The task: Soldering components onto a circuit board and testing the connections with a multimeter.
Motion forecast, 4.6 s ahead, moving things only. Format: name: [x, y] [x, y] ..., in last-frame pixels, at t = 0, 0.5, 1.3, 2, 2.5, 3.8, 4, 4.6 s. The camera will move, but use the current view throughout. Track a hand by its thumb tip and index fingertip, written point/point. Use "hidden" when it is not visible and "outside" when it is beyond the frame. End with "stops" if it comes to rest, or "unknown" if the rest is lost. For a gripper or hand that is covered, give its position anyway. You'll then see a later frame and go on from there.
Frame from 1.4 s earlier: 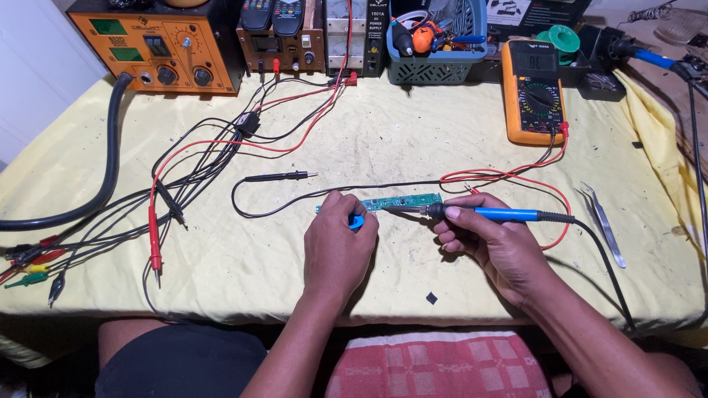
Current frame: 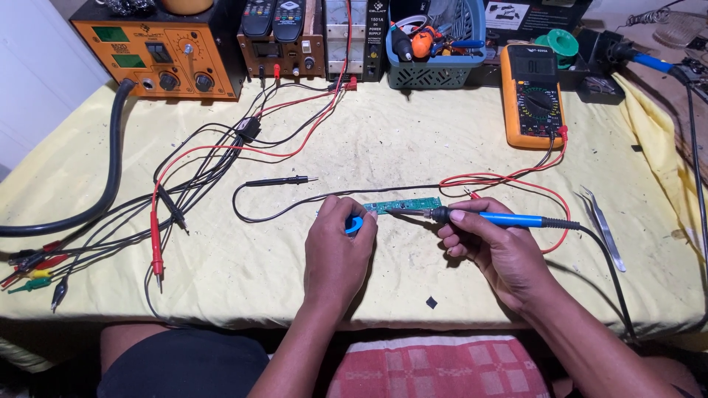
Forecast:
blue soldering iron: [492, 219] [491, 222] [491, 230] [493, 229] [488, 230] [488, 230] [487, 231] [487, 236]
blue solder wire spool: [352, 226] [353, 225] [353, 226] [353, 226] [352, 226] [326, 182] [336, 165] [335, 162]
left hand: [368, 215]/[367, 223] [368, 216]/[367, 223] [368, 217]/[366, 226] [368, 216]/[366, 226] [367, 218]/[366, 227] [341, 177]/[336, 179] [349, 163]/[340, 155] [343, 167]/[342, 157]
right hand: [453, 216]/[449, 208] [450, 220]/[446, 206] [446, 228]/[447, 209] [446, 230]/[447, 212] [442, 230]/[441, 212] [444, 230]/[444, 215] [447, 230]/[447, 218] [446, 236]/[446, 220]

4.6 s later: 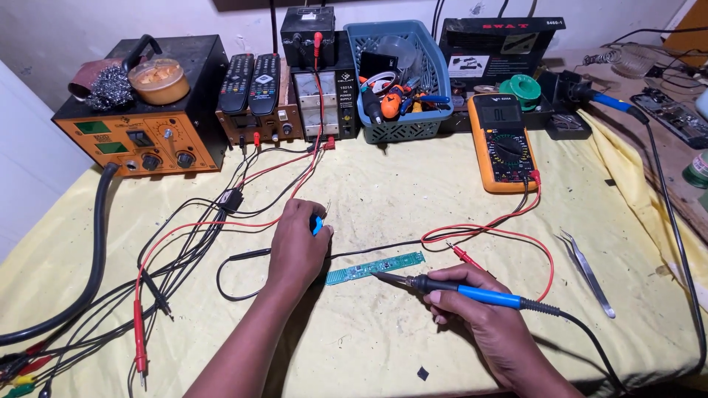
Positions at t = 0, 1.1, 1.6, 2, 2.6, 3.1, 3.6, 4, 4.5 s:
blue soldering iron: [470, 293] [484, 293] [490, 305] [481, 304] [469, 302] [464, 307] [465, 308] [464, 306] [468, 303]
curved metal tweezers: [589, 274] [589, 274] [589, 274] [589, 274] [589, 274] [586, 270] [566, 253] [570, 250] [569, 233]
left hand: [326, 228]/[324, 217] [339, 173]/[339, 168] [336, 283]/[333, 267] [469, 283]/[470, 284] [630, 317]/[624, 284] [633, 320]/[605, 291] [597, 302]/[589, 284] [599, 295]/[592, 277] [574, 256]/[558, 251]
right hand: [430, 296]/[429, 278] [450, 286]/[439, 272] [453, 292]/[451, 279] [446, 295]/[441, 274] [437, 294]/[432, 278] [433, 300]/[423, 281] [433, 301]/[423, 284] [434, 298]/[425, 282] [434, 299]/[429, 287]

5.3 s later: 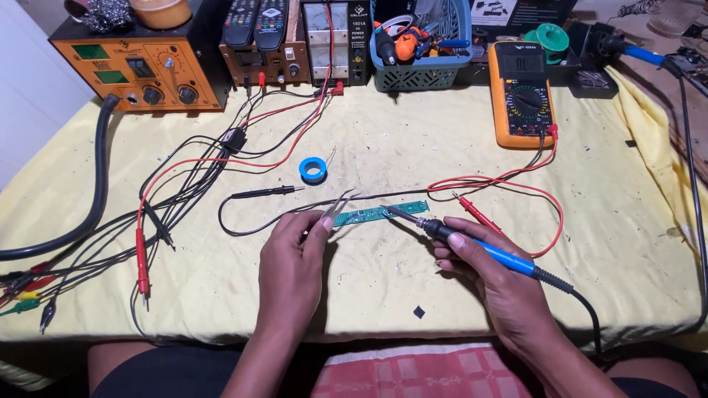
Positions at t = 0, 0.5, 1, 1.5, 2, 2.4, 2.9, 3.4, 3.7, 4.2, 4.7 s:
curved metal tweezers: [329, 212] [342, 228] [343, 227] [343, 226] [343, 226] [343, 225] [341, 227] [315, 230] [312, 234] [318, 231] [337, 237]
left hand: [327, 219]/[333, 220] [338, 229]/[345, 223] [341, 227]/[348, 221] [342, 227]/[349, 221] [342, 227]/[348, 223] [342, 227]/[349, 222] [337, 227]/[345, 222] [310, 230]/[318, 229] [308, 235]/[314, 231] [317, 234]/[319, 225] [336, 242]/[339, 228]
right hand: [453, 238]/[445, 218] [452, 238]/[443, 218] [451, 239]/[442, 219] [450, 240]/[441, 220] [449, 239]/[440, 219] [449, 240]/[439, 220] [453, 236]/[445, 218] [454, 238]/[444, 218] [454, 238]/[445, 218] [448, 242]/[443, 219] [436, 242]/[431, 223]

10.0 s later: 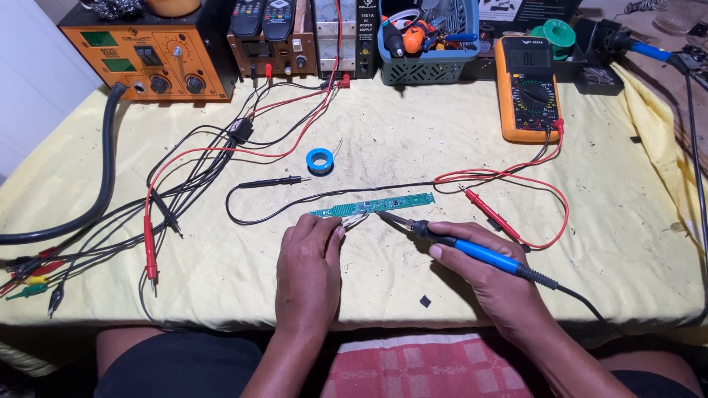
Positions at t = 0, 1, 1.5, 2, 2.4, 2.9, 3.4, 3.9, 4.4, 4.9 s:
blue soldering iron: [467, 247] [466, 249] [478, 241] [488, 236] [509, 230] [520, 228] [517, 228] [513, 231] [473, 242] [478, 241]
curved metal tweezers: [340, 227] [339, 228] [340, 224] [307, 210] [312, 210] [315, 211] [313, 212] [314, 212] [320, 219] [315, 213]
left hand: [339, 232]/[343, 222] [339, 231]/[343, 222] [338, 229]/[340, 217] [302, 217]/[308, 211] [307, 219]/[312, 211] [314, 215]/[316, 219] [307, 224]/[316, 219] [311, 220]/[318, 216] [319, 224]/[323, 220] [312, 219]/[316, 214]
right hand: [430, 250]/[426, 227] [428, 253]/[424, 231] [439, 241]/[439, 215] [452, 232]/[451, 207] [486, 212]/[469, 198] [507, 207]/[484, 198] [503, 207]/[480, 198] [493, 212]/[472, 197] [438, 228]/[432, 216] [447, 224]/[438, 216]

